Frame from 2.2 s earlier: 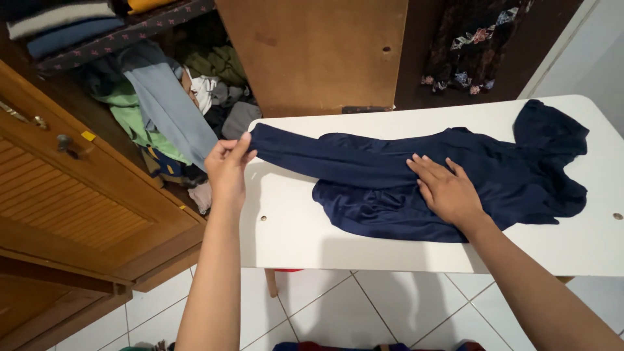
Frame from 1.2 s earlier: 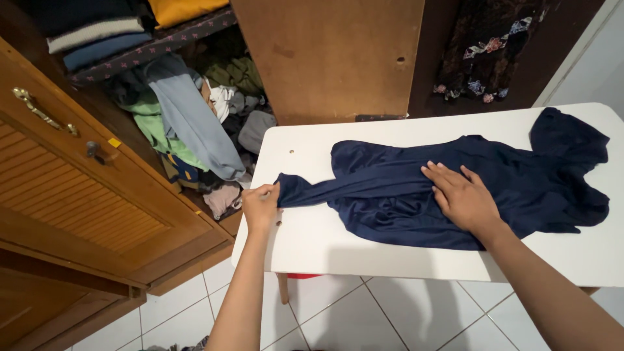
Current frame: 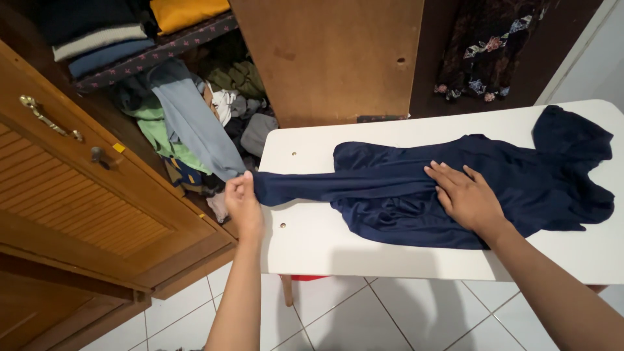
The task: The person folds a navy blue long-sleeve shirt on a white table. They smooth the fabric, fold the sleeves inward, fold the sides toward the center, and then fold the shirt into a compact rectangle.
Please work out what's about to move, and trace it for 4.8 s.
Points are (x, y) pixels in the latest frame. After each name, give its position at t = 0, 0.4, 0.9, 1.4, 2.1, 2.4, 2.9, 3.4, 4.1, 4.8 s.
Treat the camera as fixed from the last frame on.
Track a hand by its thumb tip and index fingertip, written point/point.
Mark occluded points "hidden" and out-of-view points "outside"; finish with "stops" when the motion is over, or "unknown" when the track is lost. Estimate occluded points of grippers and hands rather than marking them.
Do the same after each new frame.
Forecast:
navy blue long-sleeve shirt: (460, 191) (460, 191) (459, 190) (459, 190) (462, 191) (458, 189) (465, 191) (466, 190) (469, 179) (474, 180)
left hand: (245, 173)/(248, 179) (259, 181)/(254, 174) (291, 193)/(290, 187) (296, 188)/(290, 190) (333, 175)/(326, 184) (305, 155)/(299, 161) (362, 185)/(340, 164) (446, 171)/(448, 165) (374, 148)/(379, 138) (381, 154)/(364, 146)
right hand: (437, 190)/(427, 172) (437, 190)/(428, 173) (436, 190)/(427, 172) (436, 189)/(427, 172) (432, 190)/(431, 171) (434, 190)/(439, 173) (456, 180)/(455, 174) (502, 195)/(506, 177) (618, 148)/(610, 131) outside

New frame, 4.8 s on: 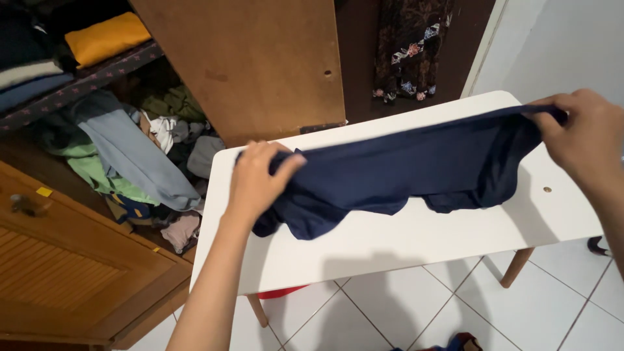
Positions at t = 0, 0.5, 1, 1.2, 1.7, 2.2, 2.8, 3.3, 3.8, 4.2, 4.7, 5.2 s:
navy blue long-sleeve shirt: (392, 174) (373, 182) (367, 155) (365, 146) (367, 144) (381, 148) (396, 187) stops
left hand: (302, 162)/(288, 157) (307, 205)/(313, 185) (297, 153)/(299, 148) (300, 136)/(302, 132) (298, 160)/(279, 127) (281, 193)/(290, 180) (293, 262)/(300, 263) (285, 228)/(270, 220) (290, 191)/(274, 191) (295, 191)/(282, 177) (270, 207)/(249, 193) (269, 206)/(255, 213)
right hand: (538, 111)/(540, 107) (446, 202)/(455, 174) (441, 165)/(440, 146) (439, 142)/(439, 131) (495, 122)/(501, 120) (545, 123)/(529, 122) (539, 221)/(542, 204) (353, 205)/(354, 184) (355, 207)/(351, 189) stops

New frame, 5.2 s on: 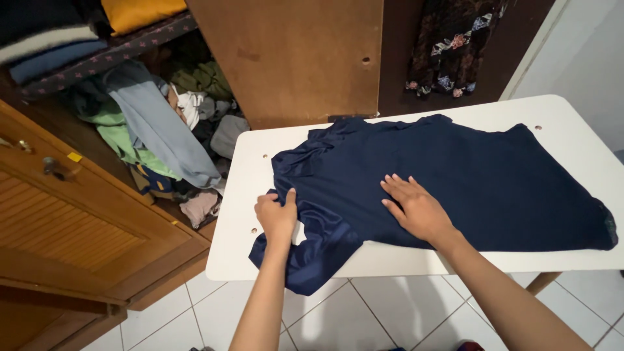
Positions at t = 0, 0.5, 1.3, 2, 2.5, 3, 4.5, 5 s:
navy blue long-sleeve shirt: (429, 187) (429, 189) (427, 189) (424, 191) (424, 189) (417, 193) (422, 202) (420, 200)
left hand: (294, 191)/(278, 198) (288, 186)/(282, 192) (329, 195)/(317, 173) (344, 153)/(335, 145) (361, 192)/(362, 187) (322, 234)/(324, 230) (376, 185)/(361, 168) (377, 180)/(362, 164)
right hand: (383, 203)/(381, 184) (384, 204)/(381, 186) (384, 205)/(381, 186) (385, 204)/(383, 187) (390, 181)/(386, 167) (519, 211)/(525, 182) (557, 176)/(553, 173) (456, 161)/(450, 137)

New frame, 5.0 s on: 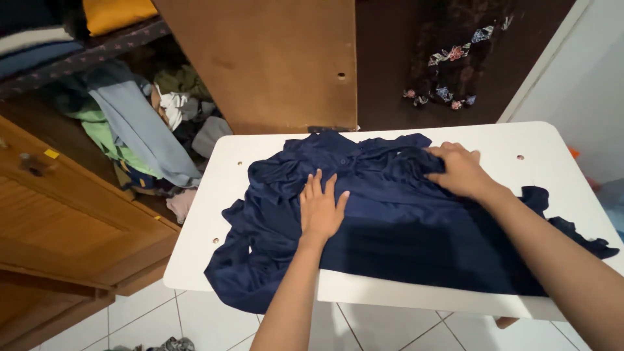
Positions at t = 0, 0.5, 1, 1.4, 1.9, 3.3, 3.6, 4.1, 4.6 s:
navy blue long-sleeve shirt: (390, 216) (395, 215) (403, 205) (394, 205) (395, 200) (392, 217) (388, 214) stops
left hand: (347, 193)/(335, 177) (313, 149)/(313, 147) (280, 150)/(297, 131) (287, 124)/(297, 118) (280, 125)/(282, 123) (368, 186)/(359, 163) (372, 201)/(367, 186) (362, 183)/(362, 182) (377, 198)/(378, 179)
right hand: (429, 178)/(426, 154) (502, 161)/(503, 144) (489, 164)/(507, 151) (357, 162)/(360, 125) (508, 132)/(505, 121) (478, 205)/(509, 186) (482, 206)/(499, 192) (532, 202)/(544, 182) (517, 205)/(532, 213)

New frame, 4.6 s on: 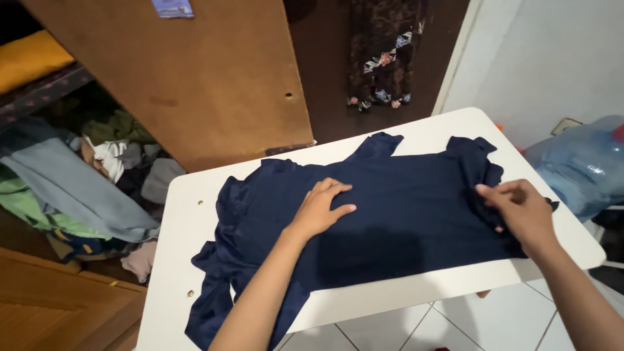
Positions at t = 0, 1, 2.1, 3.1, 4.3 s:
navy blue long-sleeve shirt: (369, 219) (373, 233) (371, 226) (378, 221) (369, 213)
left hand: (352, 208)/(349, 189) (341, 170)/(331, 162) (289, 184)/(295, 168) (305, 160)/(299, 158) (341, 182)/(319, 168)
right hand: (481, 190)/(495, 194) (470, 165)/(487, 188) (473, 176)/(493, 158) (493, 150)/(488, 128) (434, 163)/(435, 158)

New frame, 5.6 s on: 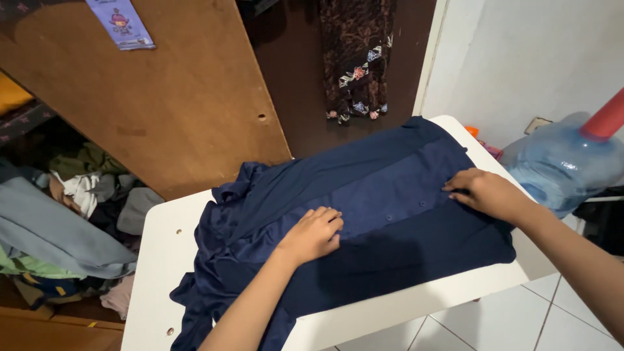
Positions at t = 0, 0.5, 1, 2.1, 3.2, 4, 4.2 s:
left hand: (334, 237)/(338, 227) (328, 193)/(328, 192) (322, 167)/(321, 167) (377, 252)/(383, 232) (365, 193)/(364, 192) (376, 198)/(373, 183) (375, 199)/(371, 187)
right hand: (456, 197)/(448, 189) (451, 176)/(453, 179) (462, 157)/(449, 159) (515, 275)/(519, 275) (467, 192)/(477, 179) (468, 163)/(486, 169) (470, 164)/(476, 167)

